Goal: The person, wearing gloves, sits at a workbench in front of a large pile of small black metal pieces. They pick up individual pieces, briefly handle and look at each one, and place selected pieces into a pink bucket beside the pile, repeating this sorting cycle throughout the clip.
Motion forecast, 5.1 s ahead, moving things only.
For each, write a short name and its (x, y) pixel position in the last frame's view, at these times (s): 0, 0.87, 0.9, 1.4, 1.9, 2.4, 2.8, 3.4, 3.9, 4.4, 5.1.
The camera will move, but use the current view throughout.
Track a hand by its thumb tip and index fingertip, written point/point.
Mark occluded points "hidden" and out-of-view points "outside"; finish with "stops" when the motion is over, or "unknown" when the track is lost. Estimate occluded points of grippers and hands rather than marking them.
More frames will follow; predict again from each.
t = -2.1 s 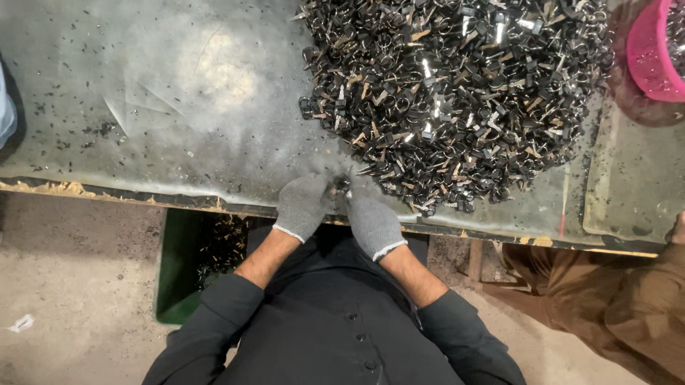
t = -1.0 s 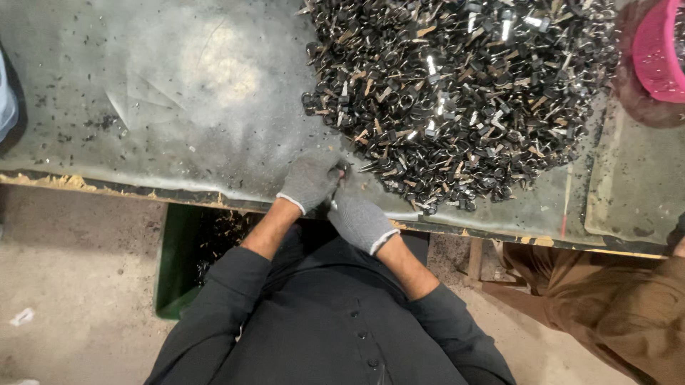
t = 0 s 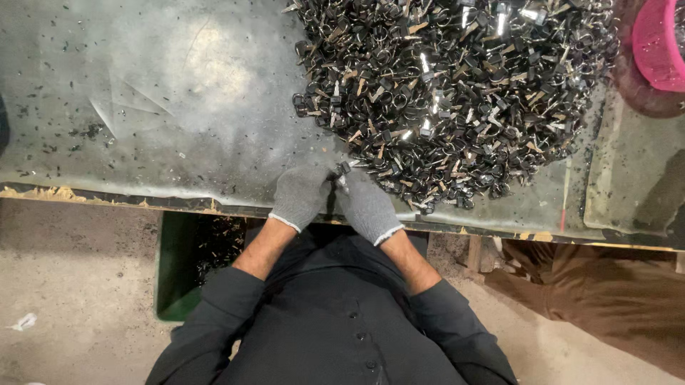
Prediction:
small metal blade tool: (342, 183) hidden hidden hidden (343, 184) (352, 201) (347, 198) (346, 195) (344, 193) (344, 190) (343, 187)
bunch of black-headed keys: (340, 171) (337, 169) (338, 168) (334, 185) (340, 179) hidden hidden hidden hidden hidden hidden
left hand: (330, 183)/(334, 170) (327, 185)/(337, 170) (327, 186)/(338, 171) (329, 189)/(324, 187) (334, 186)/(328, 186) (373, 166)/(374, 149) (331, 184)/(328, 165) (331, 179)/(341, 161) (327, 187)/(323, 181) (327, 186)/(328, 183) (329, 183)/(334, 174)
right hand: (337, 196)/(345, 187) (350, 193)/(353, 181) (349, 193)/(353, 180) (352, 201)/(353, 181) (343, 195)/(354, 182) (355, 211)/(363, 176) (345, 204)/(350, 185) (358, 190)/(359, 167) (350, 197)/(348, 185) (351, 197)/(355, 187) (346, 197)/(356, 188)

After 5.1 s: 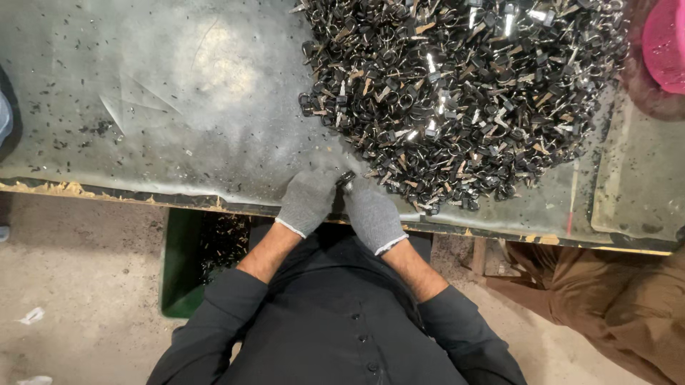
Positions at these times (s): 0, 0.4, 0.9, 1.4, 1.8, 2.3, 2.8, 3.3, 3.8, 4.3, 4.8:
small metal blade tool: (348, 187) (349, 187) (350, 187) (351, 187) (351, 188) (352, 189) (348, 186) (344, 182) (363, 187) (351, 184) (347, 184)
left hand: (334, 183)/(339, 174) (334, 186)/(341, 174) (334, 189)/(337, 182) (333, 189)/(335, 181) (332, 184)/(336, 171) (332, 187)/(332, 177) (332, 192)/(328, 189) (330, 192)/(321, 192) (342, 177)/(340, 165) (337, 181)/(338, 171) (337, 178)/(342, 160)
right hand: (350, 198)/(361, 188) (353, 192)/(358, 187) (355, 201)/(360, 186) (348, 196)/(356, 195) (349, 196)/(356, 188) (352, 193)/(359, 182) (349, 200)/(352, 194) (339, 195)/(351, 187) (359, 198)/(368, 194) (350, 195)/(358, 181) (355, 189)/(358, 168)

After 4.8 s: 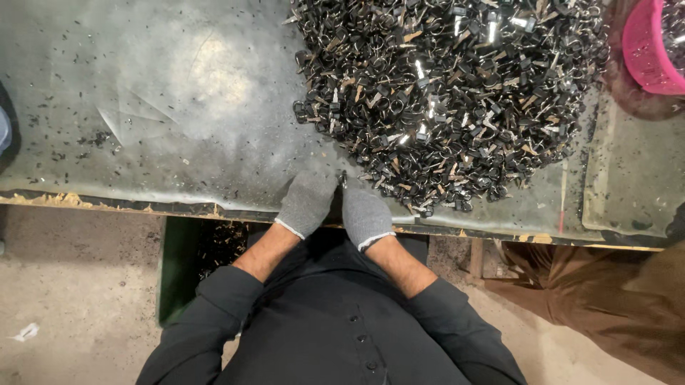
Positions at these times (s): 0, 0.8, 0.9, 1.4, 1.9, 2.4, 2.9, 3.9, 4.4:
bunch of black-headed keys: (342, 178) (334, 172) (333, 174) (335, 188) (334, 190) (332, 187) hidden hidden hidden
left hand: (332, 184)/(337, 166) (325, 188)/(333, 169) (325, 189)/(330, 178) (332, 194)/(323, 194) (328, 196)/(326, 196) (323, 198)/(316, 189) (330, 111)/(333, 91) (329, 180)/(331, 174) (329, 184)/(332, 179)
right hand: (351, 193)/(353, 173) (333, 199)/(339, 190) (343, 196)/(356, 185) (343, 203)/(355, 190) (340, 202)/(349, 192) (343, 195)/(354, 186) (335, 198)/(344, 166) (345, 200)/(346, 190) (347, 190)/(351, 184)

